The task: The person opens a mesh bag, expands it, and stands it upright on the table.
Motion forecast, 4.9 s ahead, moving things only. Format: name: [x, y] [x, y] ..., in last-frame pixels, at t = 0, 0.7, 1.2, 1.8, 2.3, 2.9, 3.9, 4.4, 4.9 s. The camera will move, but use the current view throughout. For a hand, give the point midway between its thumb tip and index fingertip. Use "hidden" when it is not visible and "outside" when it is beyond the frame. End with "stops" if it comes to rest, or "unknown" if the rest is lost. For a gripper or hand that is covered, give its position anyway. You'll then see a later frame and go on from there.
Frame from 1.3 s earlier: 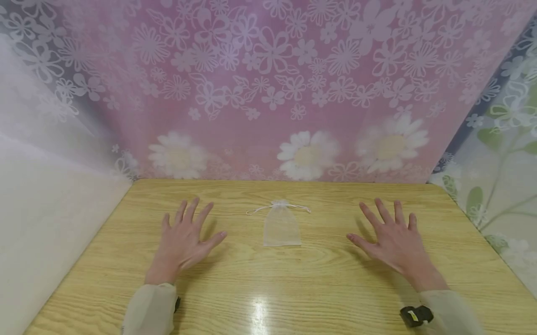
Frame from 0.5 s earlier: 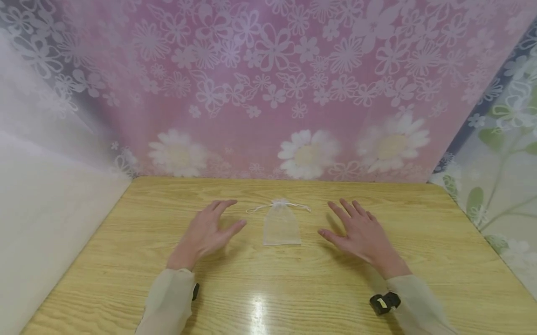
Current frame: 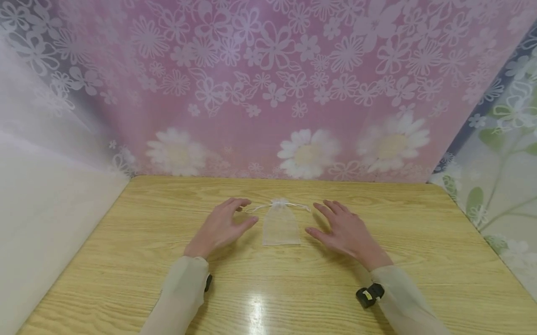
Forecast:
left hand: [261, 209] [271, 210] [276, 213] [277, 213] [273, 199] [279, 197] [289, 202] stops
right hand: [316, 216] [300, 210] [296, 213] [297, 214] [299, 210] [298, 211] [308, 201] [306, 204] [305, 210]

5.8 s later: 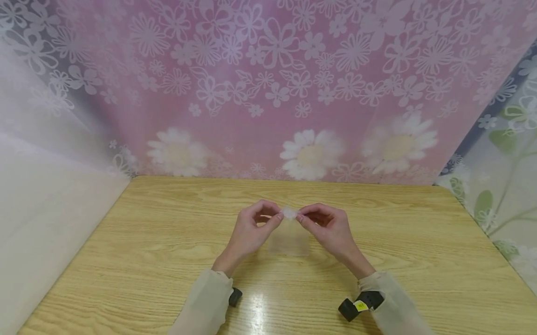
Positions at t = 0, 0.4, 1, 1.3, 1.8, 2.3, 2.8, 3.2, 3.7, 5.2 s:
left hand: [288, 214] [286, 215] [284, 216] [283, 216] [282, 217] [280, 217] [278, 217] [277, 217] [274, 216] [273, 214]

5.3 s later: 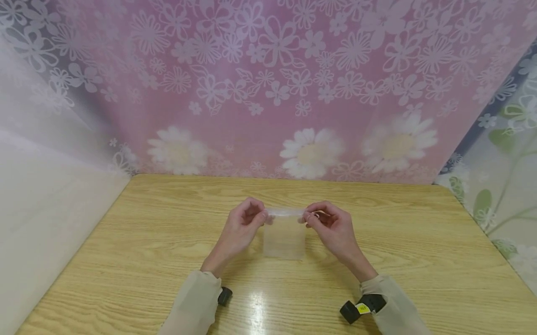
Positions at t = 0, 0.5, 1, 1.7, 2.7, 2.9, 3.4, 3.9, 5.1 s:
sheer white mesh drawstring bag: [284, 233] [285, 235] [284, 236] [289, 242] [288, 263] [287, 263] [287, 263] [290, 263] [290, 239]
left hand: [273, 213] [274, 212] [272, 212] [282, 216] [282, 239] [281, 241] [279, 242] [280, 240] [280, 208]
right hand: [310, 214] [310, 215] [311, 214] [310, 214] [303, 238] [304, 241] [308, 241] [311, 240] [312, 214]

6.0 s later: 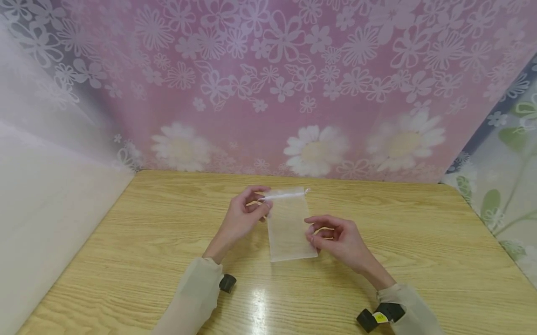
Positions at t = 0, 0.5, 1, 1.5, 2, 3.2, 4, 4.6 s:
left hand: [277, 196] [278, 194] [286, 211] [285, 221] [285, 223] [283, 209] [289, 208] [291, 209]
right hand: [314, 230] [314, 226] [317, 217] stops

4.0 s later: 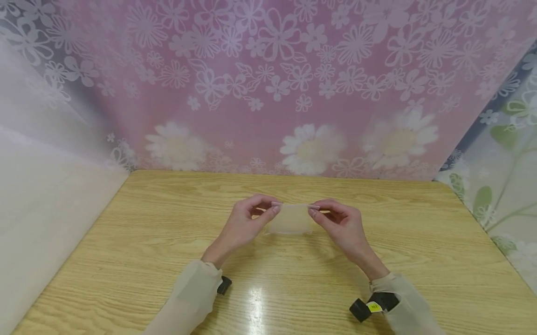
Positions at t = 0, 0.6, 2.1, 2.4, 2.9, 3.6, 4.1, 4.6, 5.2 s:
sheer white mesh drawstring bag: [291, 220] [288, 225] [290, 237] [292, 240] [291, 240] [289, 231] [289, 229] stops
left hand: [286, 207] [287, 208] [292, 216] [294, 219] [295, 219] [292, 214] stops
right hand: [316, 211] [314, 211] [304, 221] [305, 219] [303, 219] [307, 216] stops

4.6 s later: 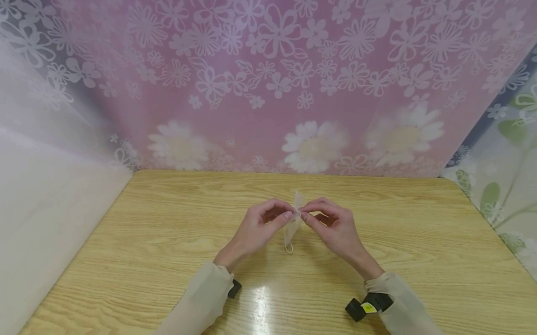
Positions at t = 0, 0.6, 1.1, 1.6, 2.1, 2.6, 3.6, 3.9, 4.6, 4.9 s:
left hand: [299, 214] [297, 212] [293, 212] [294, 211] [296, 211] [294, 212] [288, 204] [285, 204] [294, 210] [289, 210]

